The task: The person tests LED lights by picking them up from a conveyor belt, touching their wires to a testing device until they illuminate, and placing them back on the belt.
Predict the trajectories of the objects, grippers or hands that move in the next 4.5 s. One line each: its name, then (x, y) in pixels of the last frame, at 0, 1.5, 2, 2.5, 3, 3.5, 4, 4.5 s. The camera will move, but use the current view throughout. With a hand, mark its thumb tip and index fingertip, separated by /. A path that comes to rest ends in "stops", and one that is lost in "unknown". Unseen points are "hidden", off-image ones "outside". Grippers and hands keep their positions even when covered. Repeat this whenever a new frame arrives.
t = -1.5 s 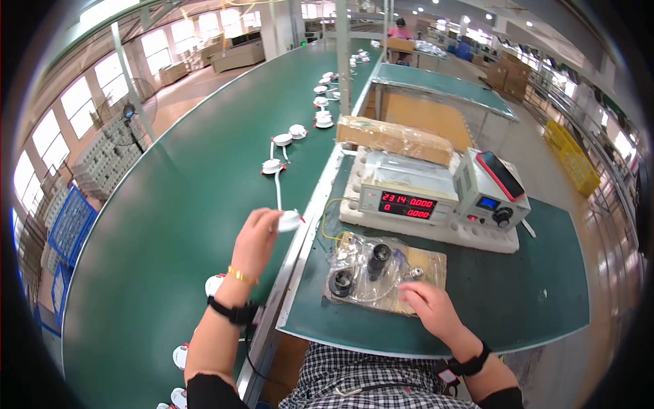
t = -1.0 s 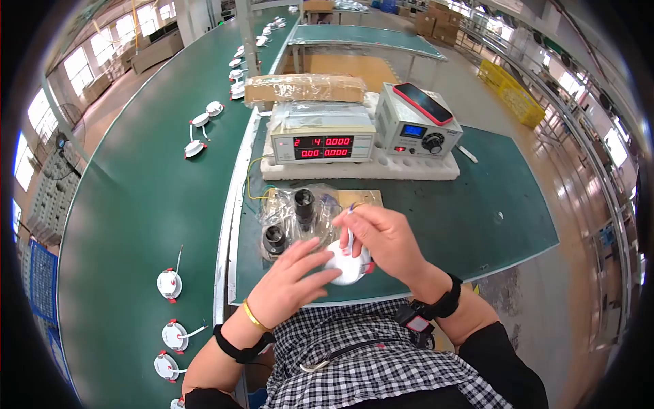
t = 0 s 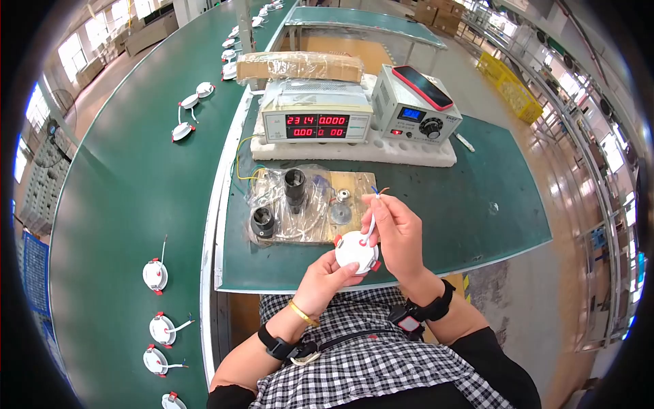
white round LED downlight with red clips: (357, 253) (356, 250) (356, 252) (356, 252) (356, 253) (331, 253) (178, 272) (178, 272)
white round LED downlight with red clips: (183, 132) (183, 132) (183, 132) (183, 132) (183, 132) (183, 132) (183, 132) (178, 147)
left hand: (355, 264)/(359, 254) (352, 251)/(361, 249) (359, 256)/(363, 249) (357, 255)/(363, 249) (342, 244)/(364, 247) (319, 254)/(327, 247) (164, 183)/(155, 177) (186, 162)/(182, 143)
right hand: (379, 201)/(367, 203) (355, 209)/(359, 209) (355, 207)/(359, 209) (354, 208)/(359, 209) (357, 208)/(358, 210) (344, 205)/(348, 207) (384, 206)/(382, 207) (381, 193)/(378, 192)

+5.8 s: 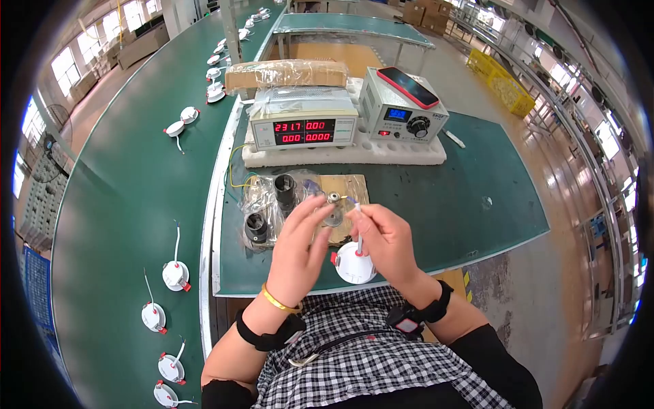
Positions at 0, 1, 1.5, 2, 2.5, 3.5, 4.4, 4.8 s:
white round LED downlight with red clips: (356, 263) (349, 254) (347, 250) (348, 251) (351, 252) (351, 256) (125, 307) (125, 307)
left hand: (329, 236)/(330, 208) (351, 257)/(355, 251) (342, 249)/(355, 248) (349, 254)/(357, 249) (353, 258)/(358, 250) (338, 244)/(359, 247) (147, 234)/(155, 227) (174, 169)/(175, 165)
right hand: (357, 218)/(352, 217) (349, 213)/(356, 217) (348, 212)/(355, 217) (349, 213)/(354, 217) (345, 212)/(354, 217) (349, 216)/(352, 218) (375, 197)/(369, 203) (383, 189)/(375, 197)

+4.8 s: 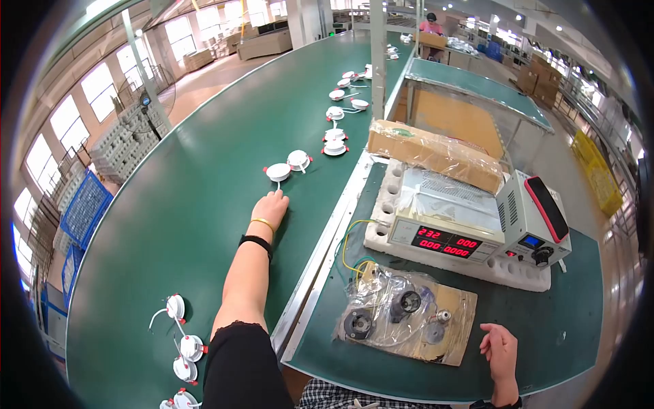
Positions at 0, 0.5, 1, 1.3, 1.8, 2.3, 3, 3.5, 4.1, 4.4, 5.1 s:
white round LED downlight with red clips: (278, 172) (284, 351) outside outside (440, 403) (446, 400) (434, 387) (435, 387) (437, 392) (438, 394) (447, 401)
left hand: (279, 207)/(281, 203) (276, 279)/(278, 272) (435, 361)/(436, 357) (452, 366)/(449, 362) (401, 369)/(405, 349) (437, 393)/(442, 381) (429, 379)/(441, 376) (431, 381)/(440, 377) (435, 385)/(442, 376) (434, 384)/(442, 377) (426, 369)/(444, 375)
right hand: (494, 327)/(483, 329) (411, 348)/(404, 334) (442, 380)/(427, 384) (445, 381)/(435, 392) (488, 357)/(472, 350) (475, 347)/(474, 350) (454, 332)/(458, 331) stops

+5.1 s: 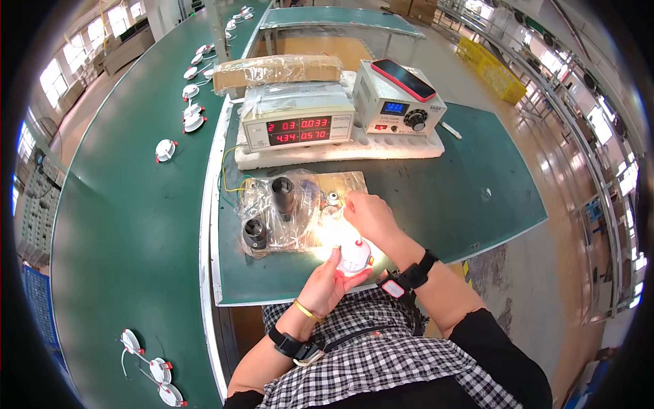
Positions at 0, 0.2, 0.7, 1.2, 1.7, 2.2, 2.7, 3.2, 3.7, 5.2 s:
white round LED downlight with red clips: (353, 257) (355, 257) (354, 258) (356, 258) (355, 257) (356, 258) (357, 261) (137, 341) stops
white round LED downlight with red clips: (166, 149) (166, 149) (166, 149) (166, 149) (166, 149) (166, 149) (166, 149) (166, 149) (166, 149) (364, 297)
left hand: (335, 249)/(362, 252) (335, 249)/(362, 254) (348, 258)/(362, 257) (356, 263)/(364, 257) (357, 266)/(365, 258) (352, 261)/(364, 257) (332, 253)/(356, 254) (139, 295)/(139, 299) (154, 177)/(155, 172) (329, 226)/(345, 228)
right hand: (349, 209)/(353, 209) (349, 208)/(352, 209) (349, 209)/(351, 208) (349, 210)/(350, 209) (349, 210)/(351, 209) (349, 210)/(352, 209) (345, 212)/(349, 211) (356, 231)/(356, 233) (356, 230)/(356, 230) (347, 248)/(339, 250)

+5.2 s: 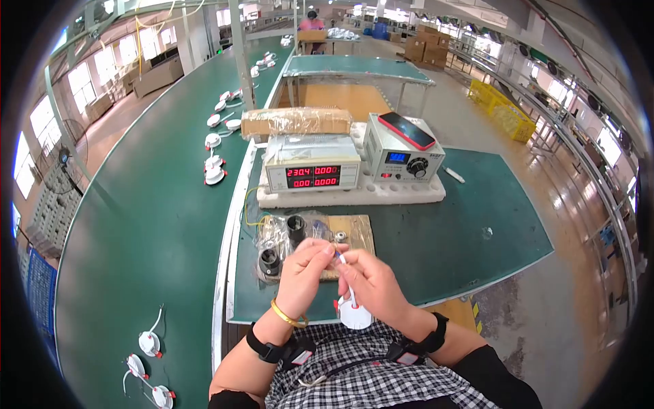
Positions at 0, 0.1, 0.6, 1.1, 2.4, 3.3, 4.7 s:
white round LED downlight with red clips: (356, 312) (354, 313) (358, 291) (358, 290) stops
left hand: (329, 250)/(343, 254) (333, 256)/(341, 253) (350, 306)/(353, 293) (355, 297)/(355, 288) (340, 284)/(354, 285) (349, 290)/(355, 286) (348, 287)/(355, 284)
right hand: (342, 268)/(337, 271) (345, 263)/(340, 261) (365, 233)/(363, 223) (359, 239)/(360, 240) (346, 244)/(352, 242) stops

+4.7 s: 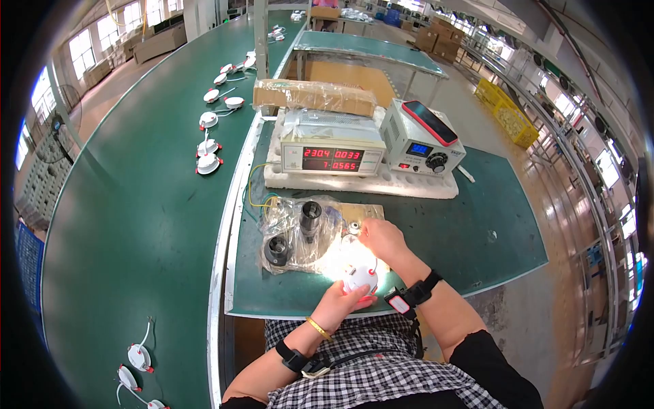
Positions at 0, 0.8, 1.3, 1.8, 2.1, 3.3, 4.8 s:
white round LED downlight with red clips: (360, 280) (360, 279) (349, 264) (349, 265) (339, 263) (341, 268) (377, 285)
left hand: (364, 285)/(368, 280) (356, 281)/(367, 275) (333, 273)/(348, 259) (335, 277)/(348, 261) (324, 272)/(342, 259) (334, 274)/(347, 265) (368, 288)/(380, 290)
right hand: (362, 237)/(366, 235) (363, 231)/(366, 226) (351, 287)/(353, 244) (350, 289)/(352, 250) (349, 277)/(342, 244) (346, 282)/(340, 242) (366, 243)/(371, 248)

